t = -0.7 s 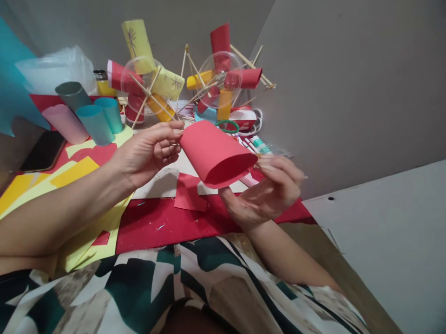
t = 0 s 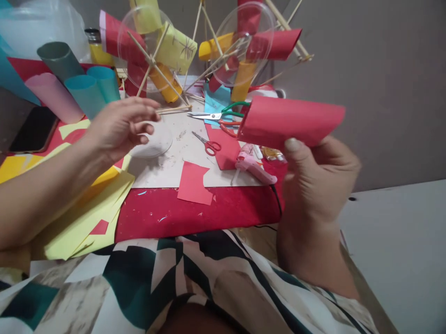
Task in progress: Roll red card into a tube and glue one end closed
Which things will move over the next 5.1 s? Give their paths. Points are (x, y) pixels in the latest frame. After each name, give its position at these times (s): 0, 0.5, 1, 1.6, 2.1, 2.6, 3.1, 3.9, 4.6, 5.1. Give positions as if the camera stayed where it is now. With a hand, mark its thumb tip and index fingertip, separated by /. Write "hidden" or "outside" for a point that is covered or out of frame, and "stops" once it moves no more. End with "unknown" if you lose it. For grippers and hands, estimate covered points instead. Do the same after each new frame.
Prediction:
red card tube: (291, 123) (269, 125) (233, 124) (213, 140) (198, 147) (194, 147) (192, 149) (196, 146) stops
small notched red card piece: (194, 184) (194, 184) (187, 165) (183, 159) (176, 157) stops
left hand: (161, 115)/(160, 110) (182, 163)/(183, 168) (171, 151)/(172, 154) (173, 150)/(176, 152) (170, 140)/(178, 141) (171, 143)/(178, 143) (172, 143)/(178, 143) (175, 143)/(184, 131) (195, 155)/(216, 107) (186, 157)/(194, 114)
right hand: (282, 141)/(296, 133) (277, 136)/(266, 130) (236, 134)/(225, 131) (222, 153)/(212, 150) (204, 156)/(202, 155) (200, 157)/(198, 154) (198, 158)/(196, 157) unknown

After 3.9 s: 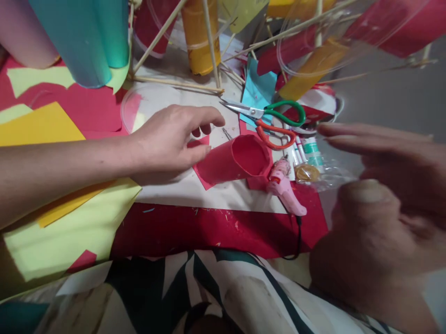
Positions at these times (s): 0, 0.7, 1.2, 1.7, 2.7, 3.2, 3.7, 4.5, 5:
left hand: (209, 147)/(222, 129) (249, 183)/(322, 111) (226, 177)/(262, 109) (197, 160)/(237, 134) (186, 163)/(213, 148) (186, 164)/(210, 154) (187, 162)/(215, 142) (181, 161)/(215, 133) (179, 162)/(217, 132)

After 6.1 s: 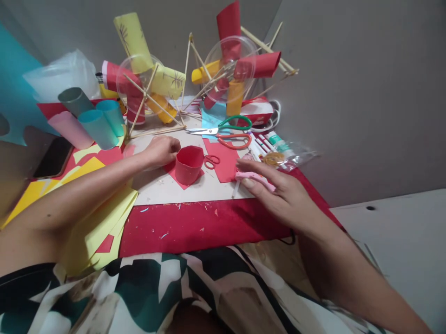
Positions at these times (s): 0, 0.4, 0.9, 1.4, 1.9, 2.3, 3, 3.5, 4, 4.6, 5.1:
red card tube: (189, 164) (189, 164) (189, 164) (191, 164) (193, 170) (203, 175) (177, 176) stops
small notched red card piece: (180, 176) (180, 176) (180, 176) (178, 174) (177, 168) (177, 168) (159, 175) (166, 168) stops
left hand: (176, 155)/(177, 156) (178, 159)/(179, 159) (178, 158)/(178, 158) (178, 156)/(179, 159) (180, 155)/(181, 157) (177, 155)/(173, 155) (163, 158)/(158, 161) (168, 171)/(170, 175) (168, 173)/(169, 185) (169, 172)/(170, 183) (174, 171)/(182, 161)
right hand: (241, 180)/(234, 165) (234, 185)/(228, 167) (222, 183)/(218, 165) (220, 184)/(217, 166) (221, 175)/(218, 162) (223, 156)/(216, 149) (206, 193)/(189, 169) (193, 187)/(174, 171) (192, 186)/(180, 177) (189, 186)/(178, 177) (186, 185)/(178, 176)

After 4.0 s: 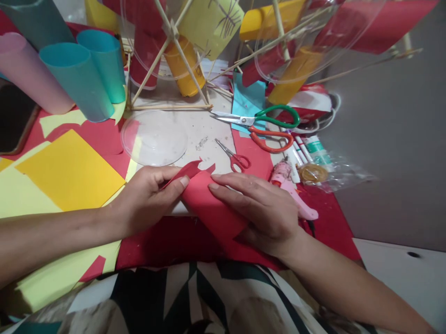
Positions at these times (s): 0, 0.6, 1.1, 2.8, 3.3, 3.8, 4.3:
red card tube: (215, 206) (214, 208) (215, 206) (215, 188) (219, 187) (224, 208) (213, 212)
small notched red card piece: (190, 173) (188, 173) (188, 174) (179, 171) (181, 174) (188, 186) (190, 190)
left hand: (191, 181)/(192, 200) (194, 182)/(196, 199) (204, 183)/(213, 165) (185, 166)/(195, 166) (183, 166)/(196, 167) (193, 171)/(209, 175) (197, 174)/(214, 176)
right hand: (228, 209)/(211, 191) (222, 207)/(207, 191) (218, 206)/(205, 187) (223, 218)/(219, 188) (289, 260)/(319, 177) (246, 320)/(220, 229) (217, 282)/(198, 211)

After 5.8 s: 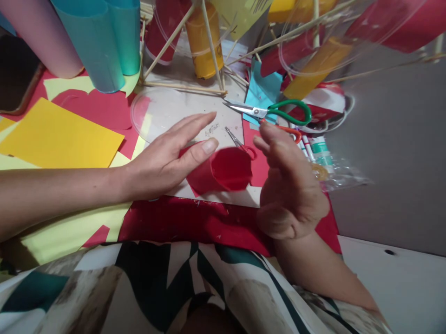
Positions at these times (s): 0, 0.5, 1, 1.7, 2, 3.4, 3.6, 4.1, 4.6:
left hand: (220, 141)/(226, 121) (257, 194)/(288, 138) (249, 203)/(273, 169) (256, 211)/(270, 169) (268, 208)/(292, 158) (229, 149)/(227, 149) (228, 148)/(225, 149) (266, 218)/(272, 201) (254, 275)/(248, 249)

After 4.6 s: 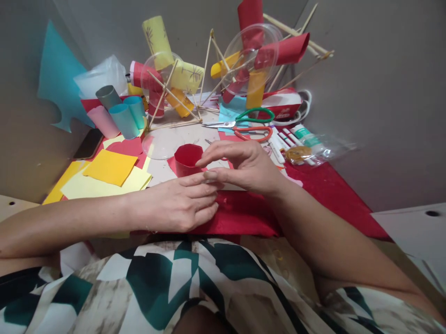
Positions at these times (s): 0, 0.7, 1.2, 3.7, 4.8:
red card tube: (188, 160) (188, 160) (188, 160) (122, 179) (132, 185)
small notched red card piece: (173, 165) (173, 165) (180, 169) (157, 146) (156, 146)
large scissors with green and orange handles: (238, 124) (238, 124) (238, 124) (224, 185) (207, 188)
left hand: (208, 210)/(216, 206) (175, 153)/(181, 146) (173, 161)/(168, 159) (138, 130)/(137, 132) (142, 137)/(137, 139)
right hand: (202, 176)/(198, 171) (306, 103)/(273, 133) (242, 116)/(248, 118) (214, 205)/(226, 201) (198, 199)/(213, 201)

